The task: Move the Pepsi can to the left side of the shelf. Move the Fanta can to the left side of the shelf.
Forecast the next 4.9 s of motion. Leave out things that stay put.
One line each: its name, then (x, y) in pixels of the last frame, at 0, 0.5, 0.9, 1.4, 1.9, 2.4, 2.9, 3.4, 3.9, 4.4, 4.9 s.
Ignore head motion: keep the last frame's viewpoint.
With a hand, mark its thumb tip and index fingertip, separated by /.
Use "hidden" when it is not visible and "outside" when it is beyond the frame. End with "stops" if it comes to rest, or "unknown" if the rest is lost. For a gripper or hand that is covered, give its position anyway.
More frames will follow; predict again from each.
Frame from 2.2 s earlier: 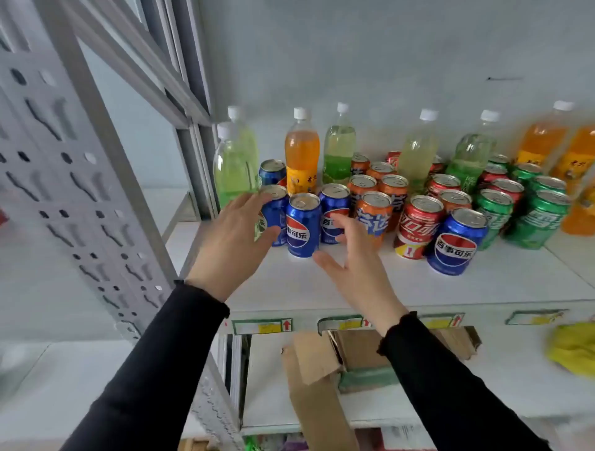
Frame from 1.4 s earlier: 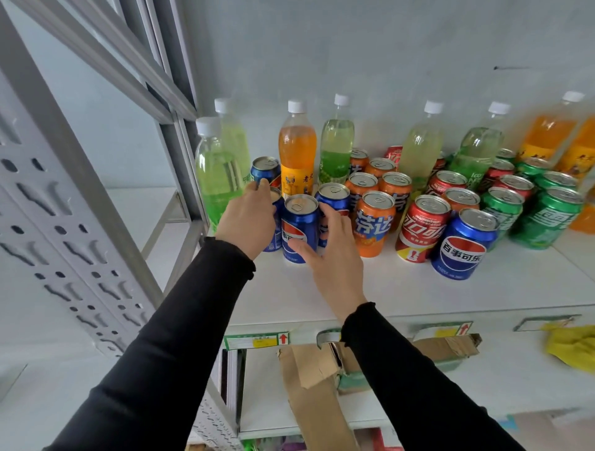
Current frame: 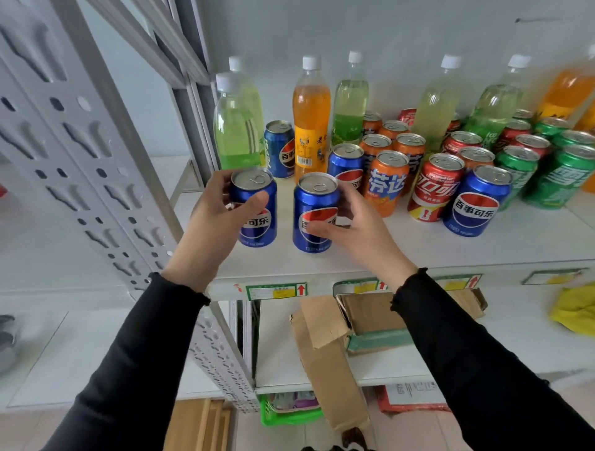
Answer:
blue Pepsi can: (254, 210) (242, 228) (240, 229) (241, 220) stops
blue Pepsi can: (316, 213) (289, 224) (287, 225) (299, 239) stops
orange Fanta can: (387, 183) (387, 183) (387, 183) (387, 183) (387, 183) (387, 183) (391, 185) (413, 166) (364, 218) (351, 233) (354, 229)
orange Fanta can: (410, 152) (410, 152) (410, 152) (410, 152) (410, 152) (410, 152) (407, 154) (436, 125) (421, 215) (386, 226) (387, 223)
left hand: (262, 192)/(249, 175) (245, 214)/(236, 195) (244, 217)/(236, 192) (258, 207)/(230, 163) (367, 184)/(353, 137) (420, 155)/(403, 119) (408, 184)/(392, 156) (422, 173)/(407, 134) (382, 219)/(362, 177) (365, 233)/(355, 185) (356, 226)/(354, 187)
right hand: (306, 223)/(319, 186) (278, 236)/(292, 198) (281, 250)/(293, 206) (292, 245)/(310, 200) (415, 213)/(421, 192) (472, 152)/(469, 126) (408, 150)/(405, 130) (431, 126)/(437, 91) (417, 213)/(408, 161) (383, 243)/(390, 190) (376, 252)/(388, 216)

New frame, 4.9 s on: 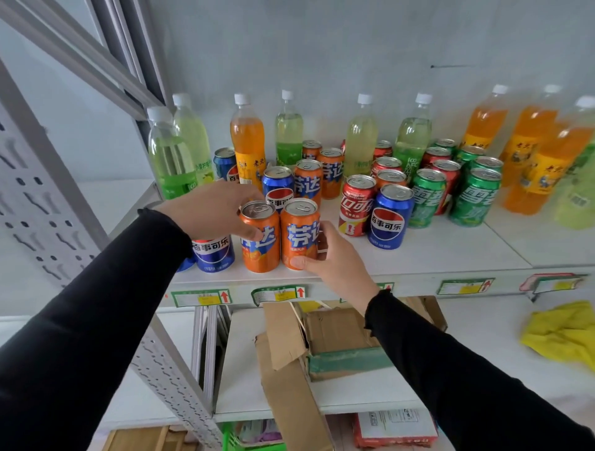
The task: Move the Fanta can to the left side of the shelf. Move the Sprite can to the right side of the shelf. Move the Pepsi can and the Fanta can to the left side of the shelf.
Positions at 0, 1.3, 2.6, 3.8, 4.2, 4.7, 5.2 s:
green Sprite can: (426, 198) (434, 197) (378, 233) (441, 228) (437, 226) (436, 234) (436, 234)
green Sprite can: (475, 196) (481, 196) (460, 223) (507, 228) (503, 225) (509, 225) (509, 225)
left hand: (262, 234)/(267, 201) (450, 196)/(445, 159) (418, 234)/(387, 207) (479, 230)/(456, 202) (479, 229)/(452, 200) (440, 160)/(431, 140) (370, 198)/(373, 163)
right hand: (290, 260)/(304, 228) (484, 209)/(495, 182) (457, 242)/(442, 209) (490, 245)/(480, 217) (488, 245)/(476, 214) (529, 155)/(506, 141) (419, 176)/(401, 150)

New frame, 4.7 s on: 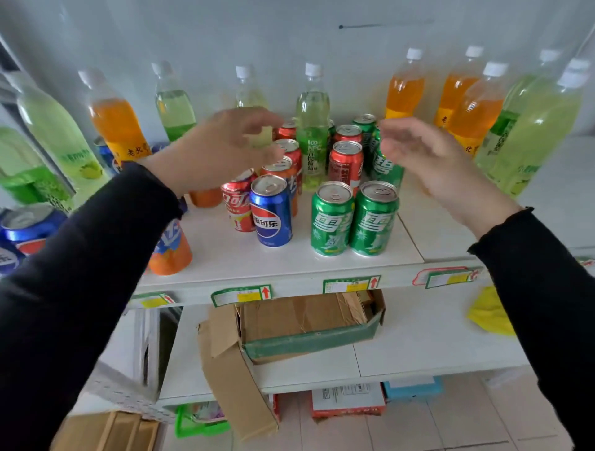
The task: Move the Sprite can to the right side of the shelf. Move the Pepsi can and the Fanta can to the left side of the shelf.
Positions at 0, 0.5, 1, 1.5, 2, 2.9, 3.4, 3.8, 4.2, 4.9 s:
blue Pepsi can: (162, 188) (162, 188) (162, 188) (162, 188) (142, 179) (99, 95) (57, 129) outside outside (54, 196)
blue Pepsi can: (271, 210) (271, 210) (266, 207) (241, 199) (237, 193) (243, 144) (192, 165) (24, 126) (76, 176) (97, 196)
red Coca-Cola can: (239, 202) (239, 202) (233, 194) (206, 199) stops
left hand: (286, 151)/(287, 125) (235, 193)/(249, 150) (240, 198)/(251, 168) (209, 198)/(214, 165) (162, 171)/(167, 135) (126, 93)/(114, 59) (84, 130)/(71, 96) outside (23, 184)/(39, 138) (65, 206)/(89, 171)
right hand: (383, 142)/(376, 123) (295, 164)/(283, 132) (269, 210)/(245, 170) (245, 201)/(229, 172) (238, 200)/(231, 158) (243, 152)/(245, 106) (204, 175)/(198, 117) (41, 142)/(45, 92) (81, 186)/(96, 150) (102, 206)/(104, 176)

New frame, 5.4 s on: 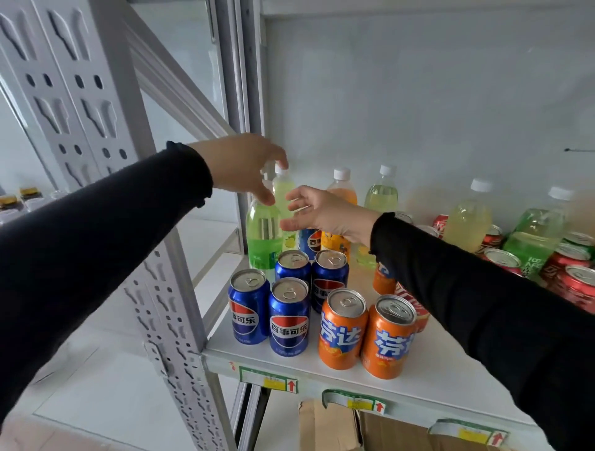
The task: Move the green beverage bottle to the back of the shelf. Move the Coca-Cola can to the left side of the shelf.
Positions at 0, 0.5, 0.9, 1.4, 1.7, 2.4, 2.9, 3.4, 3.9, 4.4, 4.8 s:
blue Pepsi can: (293, 266) (293, 266) (293, 266) (293, 266) (292, 267) (273, 263) (261, 263) (258, 262) hidden hidden hidden
blue Pepsi can: (330, 275) (330, 275) (330, 275) (330, 275) (330, 275) (317, 278) (296, 267) stops
green drink bottle: (265, 228) (269, 213) (379, 120) (368, 222) (368, 236) (371, 231) stops
left hand: (273, 206)/(285, 169) (245, 205)/(255, 164) (267, 221)/(271, 183) (293, 244)/(291, 222) (312, 269)/(304, 250) (282, 271)/(281, 251) (264, 271)/(270, 253) (281, 262)/(276, 239) (400, 243)/(401, 231) (514, 261)/(513, 251) outside/(584, 252)
right hand: (280, 226)/(286, 200) (263, 215)/(269, 182) (367, 115)/(381, 90) (352, 214)/(366, 189) (354, 230)/(369, 199) (301, 274)/(309, 248) (281, 273)/(288, 248) (293, 263)/(299, 243) (430, 277)/(427, 268) outside outside

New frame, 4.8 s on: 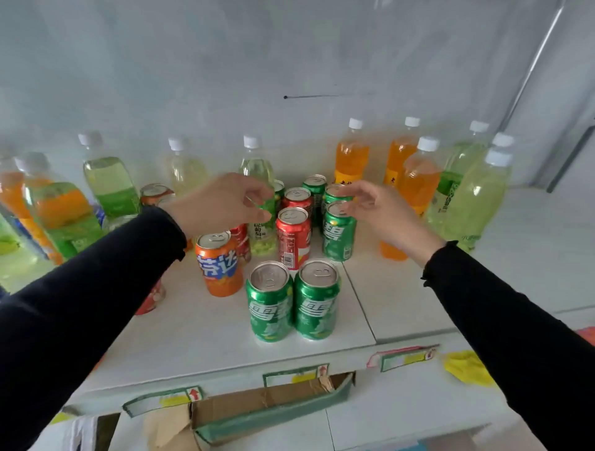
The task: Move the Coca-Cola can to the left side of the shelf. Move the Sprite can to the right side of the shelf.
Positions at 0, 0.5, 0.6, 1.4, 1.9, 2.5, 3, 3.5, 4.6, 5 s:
red Coca-Cola can: (293, 237) (296, 240) (297, 240) (136, 214) (113, 319) (132, 329) (134, 328) (143, 341) stops
red Coca-Cola can: (297, 199) (297, 199) (297, 199) (283, 177) (182, 305) (185, 321) (193, 315) (195, 320) stops
left hand: (270, 216)/(272, 196) (318, 235)/(296, 214) (314, 237)/(301, 213) (135, 234)/(156, 172) (96, 347)/(134, 284) (111, 349)/(143, 289) (117, 338)/(148, 294) (139, 330)/(179, 271) (319, 246)/(322, 219) (341, 253)/(337, 225)
right hand: (336, 204)/(335, 192) (328, 195)/(321, 179) (320, 193)/(313, 176) (264, 178)/(274, 143) (158, 322)/(171, 267) (154, 357)/(195, 273) (167, 357)/(201, 298) (162, 342)/(215, 264) (364, 216)/(348, 203) (379, 225)/(361, 204)

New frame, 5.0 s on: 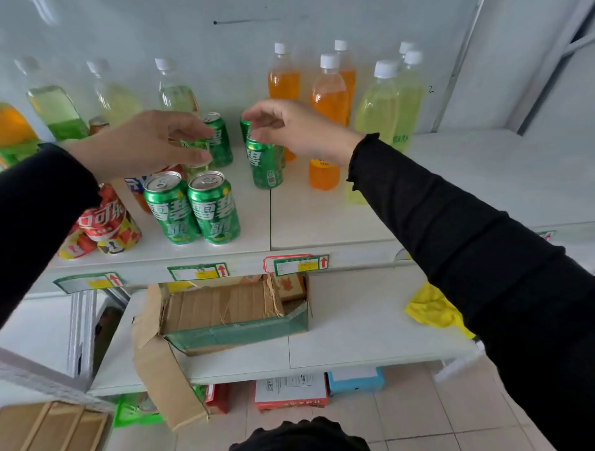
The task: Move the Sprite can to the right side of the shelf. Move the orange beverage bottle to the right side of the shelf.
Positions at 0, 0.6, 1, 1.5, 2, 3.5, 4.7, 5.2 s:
orange soda bottle: (284, 82) (284, 82) (284, 82) (284, 82) (284, 82) (293, 123) (286, 158) (285, 159)
orange soda bottle: (327, 121) (327, 121) (327, 121) (327, 121) (327, 121) (349, 143) (328, 158) (328, 160)
left hand: (211, 157)/(218, 135) (211, 159)/(212, 140) (180, 146)/(184, 129) (179, 121)/(184, 109) (271, 93)/(255, 59) (310, 116)/(273, 77) (303, 157)/(279, 118) (298, 164)/(277, 118)
right hand: (256, 136)/(249, 119) (250, 143)/(242, 127) (243, 141)/(237, 129) (243, 113)/(235, 100) (302, 142)/(347, 101) (336, 170)/(349, 138) (309, 199)/(332, 158) (311, 201)/(332, 162)

